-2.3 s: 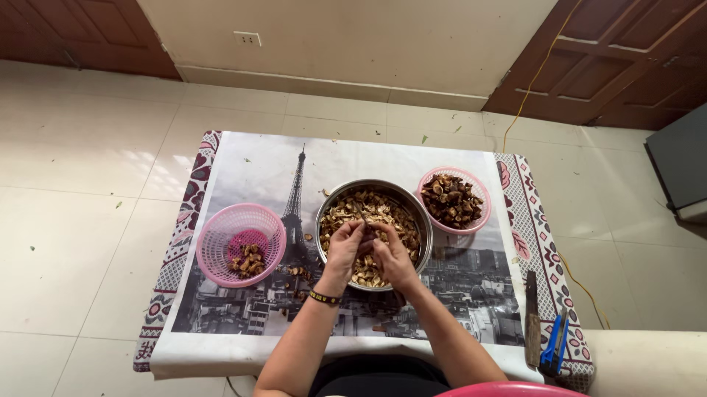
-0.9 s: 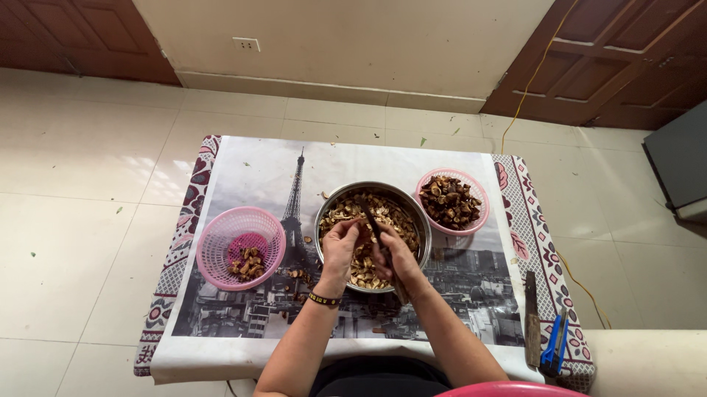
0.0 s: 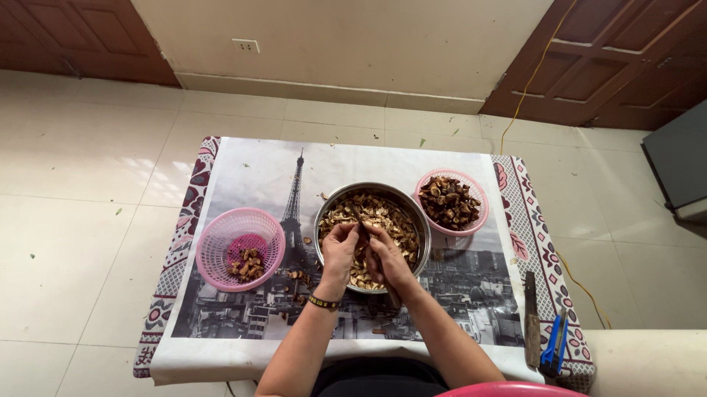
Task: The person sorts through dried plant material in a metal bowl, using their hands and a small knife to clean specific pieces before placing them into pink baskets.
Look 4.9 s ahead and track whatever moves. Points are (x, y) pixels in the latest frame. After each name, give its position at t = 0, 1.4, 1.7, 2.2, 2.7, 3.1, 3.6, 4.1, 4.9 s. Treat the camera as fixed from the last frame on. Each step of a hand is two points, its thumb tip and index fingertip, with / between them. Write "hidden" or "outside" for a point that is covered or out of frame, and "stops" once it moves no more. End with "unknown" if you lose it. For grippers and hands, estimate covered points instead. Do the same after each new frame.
small dark-bladed knife: (377, 257) (362, 243) (362, 241) (370, 255) (362, 242) (362, 240) (389, 251) (362, 242) (360, 245)
dried brown plant piece: (360, 226) (348, 225) (349, 226) (359, 226) (349, 225) stops
left hand: (356, 228)/(360, 226) (348, 223)/(352, 223) (350, 225)/(355, 225) (356, 226)/(360, 226) (349, 223)/(353, 223) (353, 226)/(357, 227) (344, 221)/(348, 220) (350, 226)/(354, 226) (343, 224)/(350, 224)
right hand: (373, 239)/(361, 226) (365, 251)/(362, 223) (365, 251)/(362, 223) (370, 242)/(361, 227) (365, 250)/(361, 223) (365, 250)/(360, 225) (383, 236)/(381, 213) (365, 252)/(360, 224) (365, 250)/(359, 222)

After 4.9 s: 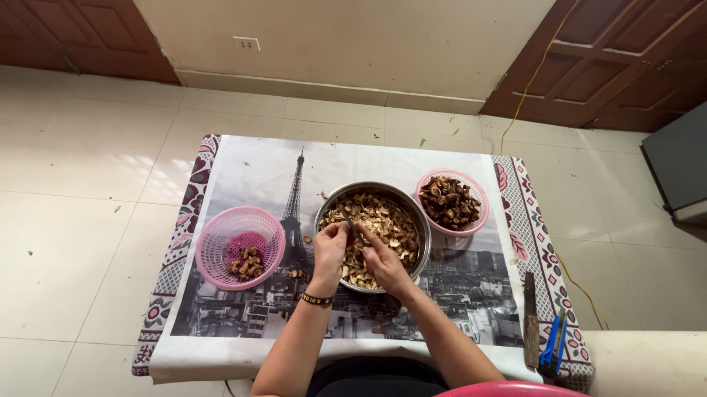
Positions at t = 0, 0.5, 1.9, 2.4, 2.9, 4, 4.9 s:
small dark-bladed knife: (361, 245) (366, 247) (397, 255) (377, 263) (367, 242) (373, 241) (374, 240)
dried brown plant piece: hidden hidden (263, 237) (361, 224) (354, 228) (363, 227) (365, 229)
left hand: (345, 224)/(351, 225) (355, 230)/(359, 230) (272, 240)/(269, 234) (357, 229)/(361, 223) (358, 227)/(362, 225) (364, 229)/(367, 227) (364, 229)/(367, 227)
right hand: (366, 250)/(361, 223) (366, 244)/(361, 226) (395, 240)/(389, 226) (373, 249)/(367, 224) (368, 253)/(368, 224) (374, 244)/(369, 223) (375, 242)/(370, 222)

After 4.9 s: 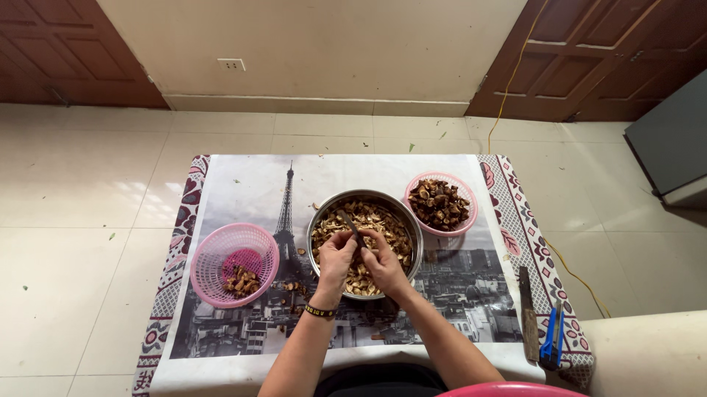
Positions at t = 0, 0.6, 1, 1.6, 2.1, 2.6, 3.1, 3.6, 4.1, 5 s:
small dark-bladed knife: (363, 247) (361, 249) (365, 250) (360, 248) (374, 250) (361, 248) (373, 252) (389, 259) (379, 260) (359, 252)
dried brown plant piece: hidden hidden hidden hidden hidden hidden hidden hidden (252, 248) (346, 235)
left hand: (354, 237)/(357, 234) (349, 231)/(354, 231) (355, 237)/(358, 235) (349, 231)/(352, 231) (350, 232)/(353, 232) (348, 233)/(352, 233) (356, 233)/(358, 231) (304, 238)/(306, 243) (258, 248)/(258, 248) (347, 232)/(352, 229)
right hand: (364, 249)/(359, 229) (364, 255)/(360, 228) (365, 247)/(359, 232) (363, 258)/(361, 230) (376, 240)/(361, 230) (362, 257)/(360, 229) (376, 243)/(364, 236) (385, 245)/(380, 229) (376, 248)/(370, 236) (363, 264)/(362, 231)

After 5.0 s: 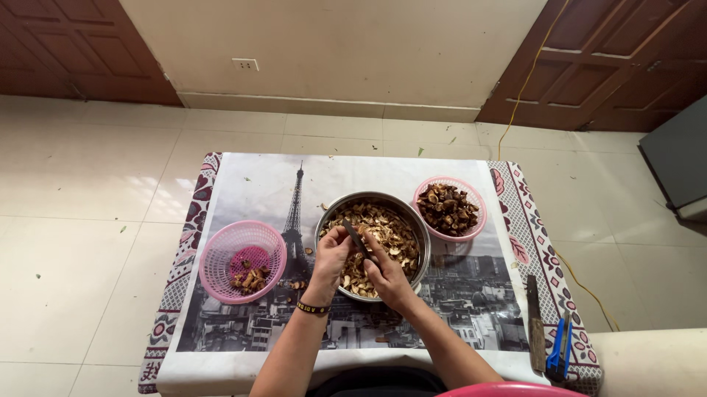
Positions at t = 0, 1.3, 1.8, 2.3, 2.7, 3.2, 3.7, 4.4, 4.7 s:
small dark-bladed knife: (365, 253) (366, 250) (367, 248) (396, 260) (366, 248) (364, 248) (395, 259) (371, 253) (369, 250)
right hand: (368, 264)/(368, 231) (371, 261)/(366, 233) (368, 259)/(367, 232) (387, 243)/(385, 222) (369, 260)/(365, 229) (366, 259)/(365, 232) (392, 240)/(383, 228) (374, 261)/(371, 233) (371, 261)/(370, 235)

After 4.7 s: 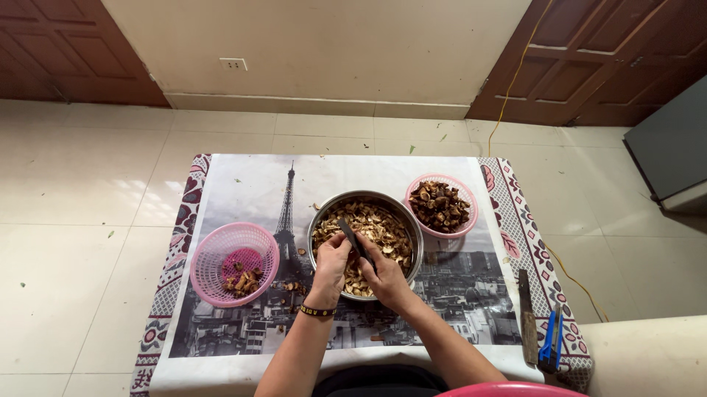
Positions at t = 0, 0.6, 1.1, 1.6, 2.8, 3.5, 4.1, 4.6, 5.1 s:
small dark-bladed knife: (360, 249) (390, 259) (392, 261) (363, 249) (379, 260) (379, 256) (378, 258) (388, 270) (397, 275)
left hand: (351, 236)/(356, 235) (355, 235)/(359, 237) (347, 231)/(356, 232) (352, 235)/(359, 236) (354, 241)/(357, 241) (356, 241)/(359, 240) (354, 240)/(358, 240) (358, 239)/(359, 241) (294, 241)/(295, 242)
right hand: (362, 261)/(361, 234) (383, 237)/(373, 230) (382, 248)/(381, 221) (365, 259)/(363, 233) (377, 244)/(367, 235) (377, 245)/(363, 238) (377, 248)/(362, 230) (384, 251)/(375, 228) (388, 255)/(382, 234)

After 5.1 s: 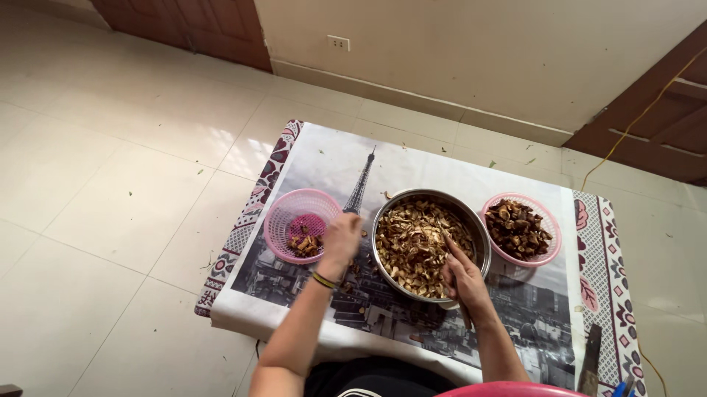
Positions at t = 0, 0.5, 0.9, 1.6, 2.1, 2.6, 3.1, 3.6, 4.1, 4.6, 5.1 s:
small dark-bladed knife: (454, 281) (448, 279) (426, 283) (388, 270) (413, 278) (417, 277) (415, 272) (430, 275) (436, 237) (451, 255) (429, 236)
dried brown plant piece: hidden (304, 221) (350, 228) (368, 251) (385, 254) hidden hidden hidden hidden hidden hidden
dried brown plant piece: hidden hidden hidden hidden hidden hidden (364, 226) (424, 232) (428, 224) (423, 221) (421, 224)
left hand: (360, 220)/(360, 221) (308, 222)/(304, 219) (345, 226)/(353, 224) (376, 249)/(383, 252) (384, 256)/(389, 253) (317, 238)/(312, 233) (361, 229)/(363, 222) (420, 231)/(426, 228) (429, 222)/(434, 222) (419, 218)/(423, 219) (421, 222)/(425, 223)
right hand: (450, 259)/(448, 237) (443, 260)/(441, 241) (416, 272)/(417, 240) (392, 287)/(392, 248) (414, 269)/(400, 250) (418, 268)/(406, 250) (416, 267)/(407, 246) (434, 258)/(432, 232) (434, 246)/(442, 221) (449, 239)/(452, 218) (429, 244)/(432, 221)

